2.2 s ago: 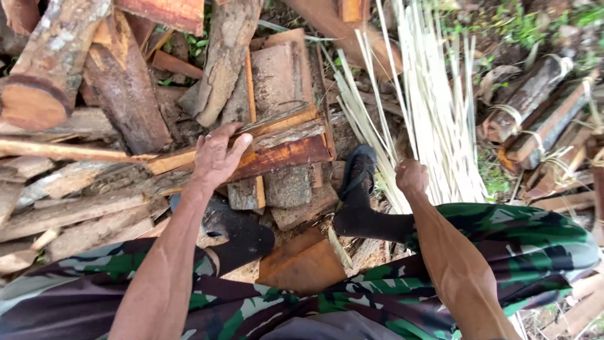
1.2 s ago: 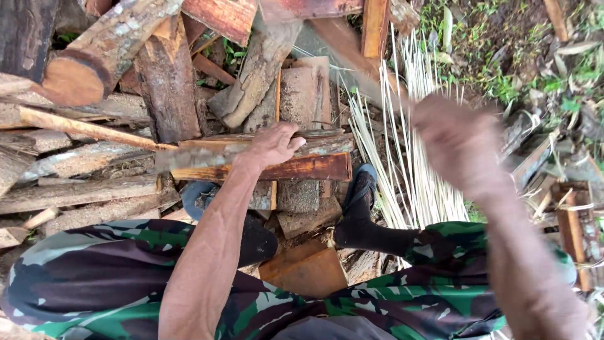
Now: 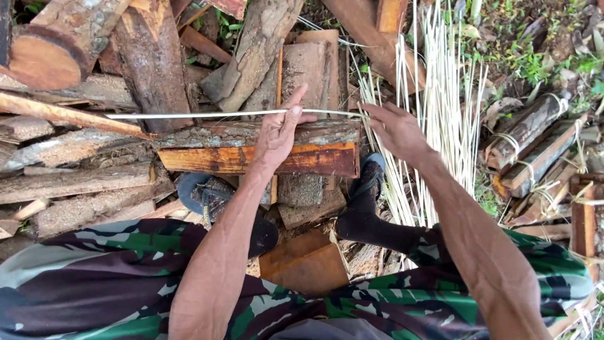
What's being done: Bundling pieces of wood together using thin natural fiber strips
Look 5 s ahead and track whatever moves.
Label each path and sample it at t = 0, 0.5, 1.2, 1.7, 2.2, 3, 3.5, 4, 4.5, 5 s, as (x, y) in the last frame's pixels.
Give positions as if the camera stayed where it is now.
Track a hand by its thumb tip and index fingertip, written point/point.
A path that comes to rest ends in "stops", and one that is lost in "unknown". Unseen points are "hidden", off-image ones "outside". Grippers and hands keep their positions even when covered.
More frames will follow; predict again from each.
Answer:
thin pale fiber strip: (283, 111) (276, 110) (314, 197) (303, 207) (307, 198) (323, 152) (328, 153) (323, 153) (318, 162) (311, 164)
left hand: (296, 108)/(304, 86) (308, 109)/(311, 91) (321, 109)/(318, 119) (320, 113)/(322, 111) (316, 116)/(320, 121) (328, 131)/(326, 124) (323, 125)/(328, 111) (320, 124)/(331, 112) (322, 128)/(327, 120) (325, 117)/(329, 123)
right hand: (369, 122)/(359, 111) (343, 187)/(347, 187) (318, 234)/(328, 234) (310, 258)/(317, 260) (311, 225)/(321, 230) (356, 90)/(364, 89) (387, 130)/(385, 130) (341, 175)/(337, 175) (316, 195)/(316, 180) (308, 250)/(290, 225)

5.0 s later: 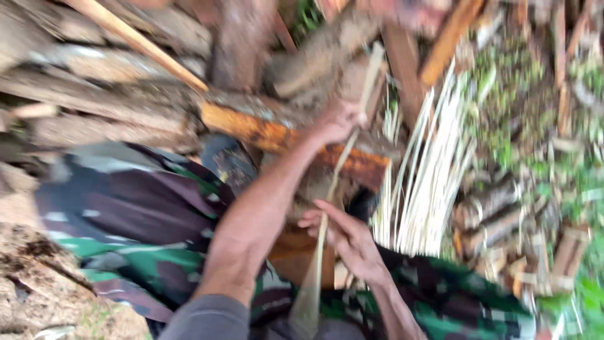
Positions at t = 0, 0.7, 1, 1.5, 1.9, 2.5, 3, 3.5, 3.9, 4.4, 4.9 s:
bundle of orange and bark-covered wood slats: (294, 135) (294, 135) (294, 135) (294, 135) (292, 131) (256, 130) (267, 126) (279, 122) (288, 118) (300, 126) (304, 124)
thin pale fiber strip: (343, 159) (336, 163) (335, 153) (339, 160) (339, 134) (328, 111) (339, 121) (349, 131) (356, 138) (368, 134) (360, 129)
left hand: (360, 124)/(359, 131) (364, 109)/(362, 113) (358, 97)/(361, 99) (369, 99)/(368, 100) (353, 125)/(354, 119) (328, 144)/(330, 123) unknown
right hand: (329, 232)/(317, 205) (322, 227)/(318, 240) (321, 225)/(314, 236) (311, 224)/(305, 237) (337, 154)/(319, 163) (344, 100)/(338, 83) unknown

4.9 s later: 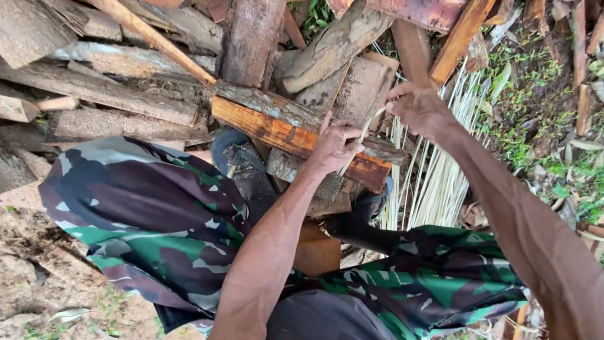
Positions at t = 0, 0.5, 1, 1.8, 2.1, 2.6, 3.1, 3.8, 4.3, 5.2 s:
bundle of orange and bark-covered wood slats: (304, 132) (291, 130) (294, 133) (295, 131) (297, 131) (308, 129) (312, 130) (314, 132) (314, 128) (306, 128)
thin pale fiber strip: (361, 137) (367, 152) (363, 136) (355, 144) (363, 133) (380, 145) (386, 165) (382, 150) (388, 138) (357, 138)
left hand: (365, 148)/(366, 137) (362, 146)/(366, 141) (357, 150)/(360, 140) (349, 127)/(350, 108) (363, 142)/(357, 134) (361, 140)/(371, 138) (368, 148)/(389, 143) (387, 161)/(384, 151) (375, 144)/(382, 129) (340, 152)/(343, 148)
right hand: (393, 107)/(385, 100) (393, 164)/(394, 174) (389, 116)/(388, 112) (368, 113)/(373, 121) (377, 120)/(383, 128) (390, 161)/(393, 174) (399, 194)/(386, 172) (387, 185)/(390, 180) (372, 159)/(376, 161) (368, 157)/(370, 160)

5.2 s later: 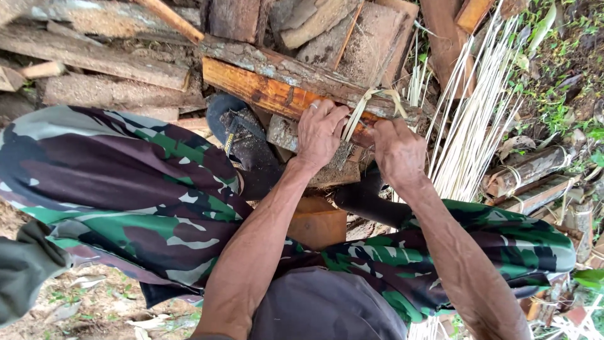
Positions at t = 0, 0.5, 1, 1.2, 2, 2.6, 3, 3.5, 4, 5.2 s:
bundle of orange and bark-covered wood slats: (304, 93) (306, 94) (322, 106) (320, 101) (315, 93) (321, 85) (314, 87) (311, 89) (302, 92) (334, 57)
thin pale fiber strip: (363, 104) (372, 109) (369, 122) (380, 116) (388, 107) (394, 101) (389, 104) (388, 105) hidden (394, 169)
left hand: (344, 120)/(348, 116) (332, 130)/(335, 129) (303, 152)/(303, 152) (324, 165)/(318, 165) (368, 95)/(380, 97) (355, 118)/(385, 90) (359, 117)/(386, 87) (358, 114)/(381, 95) (359, 132)/(362, 115) (333, 59)/(289, 38)
right hand: (375, 125)/(378, 130) (376, 135)/(373, 125) (361, 146)/(415, 108) (337, 166)/(340, 145) (361, 122)/(363, 124) (378, 110)/(391, 120) (373, 114)/(387, 117) (375, 115)/(377, 116) (351, 71)/(355, 63) (363, 109)/(391, 61)

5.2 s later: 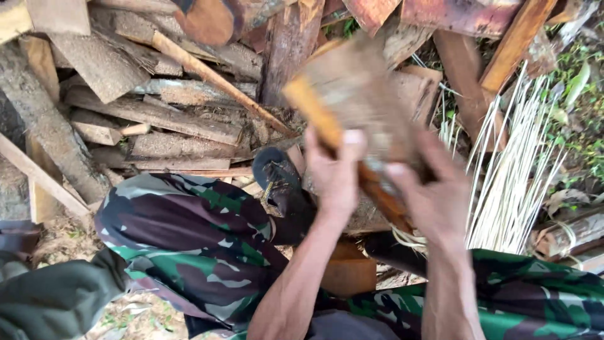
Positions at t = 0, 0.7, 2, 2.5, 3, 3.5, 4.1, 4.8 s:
bundle of orange and bark-covered wood slats: (363, 132) (339, 141) (348, 138) stops
thin pale fiber strip: (408, 238) (276, 128) (286, 124) stops
thin pale fiber strip: hidden hidden (440, 51) (424, 10) (403, 78) (383, 199) (407, 163) (398, 151)
left hand: (363, 132)/(327, 112) (382, 158)/(398, 128) (488, 121)/(509, 88) outside (398, 106)/(398, 104) (407, 122)/(405, 121) (406, 122)/(401, 129) (413, 137)/(400, 134)
right hand: (390, 171)/(414, 130) (359, 162)/(346, 168) (468, 161)/(454, 161) (492, 151)/(494, 144) (434, 221)/(434, 223) (397, 301)/(406, 306) (449, 145)/(468, 159) (419, 111)/(421, 121)

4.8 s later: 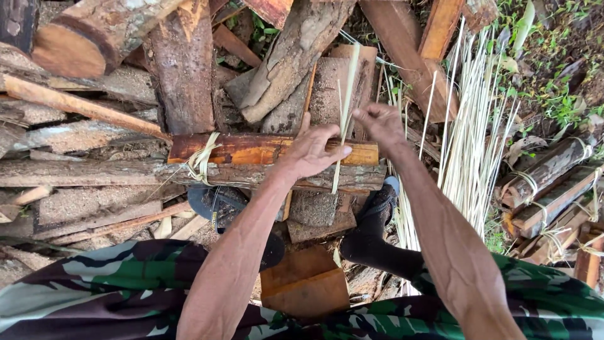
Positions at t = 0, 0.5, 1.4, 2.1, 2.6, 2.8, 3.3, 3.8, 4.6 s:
bundle of orange and bark-covered wood slats: (274, 162) (270, 163) (266, 164) (273, 163) (252, 170) (258, 167) (264, 169) stops
thin pale fiber strip: (339, 161) (334, 170) (337, 190) (350, 152) (337, 146) (331, 156) (337, 167) (335, 157) (337, 173)
left hand: (348, 146)/(337, 141) (344, 148)/(345, 141) (347, 145)/(348, 141) (345, 154)/(355, 143) (349, 157)/(350, 166) (341, 139)/(334, 166) (349, 136)/(351, 133) (353, 115)/(352, 115) (338, 90)/(347, 94)
right hand: (353, 110)/(358, 120) (355, 160)/(348, 156) (327, 230)/(315, 230) (348, 169)/(335, 166) (336, 154)/(324, 157) (344, 165)/(338, 157) (359, 189)/(337, 181) (341, 163)/(330, 167) (316, 197)/(311, 202)

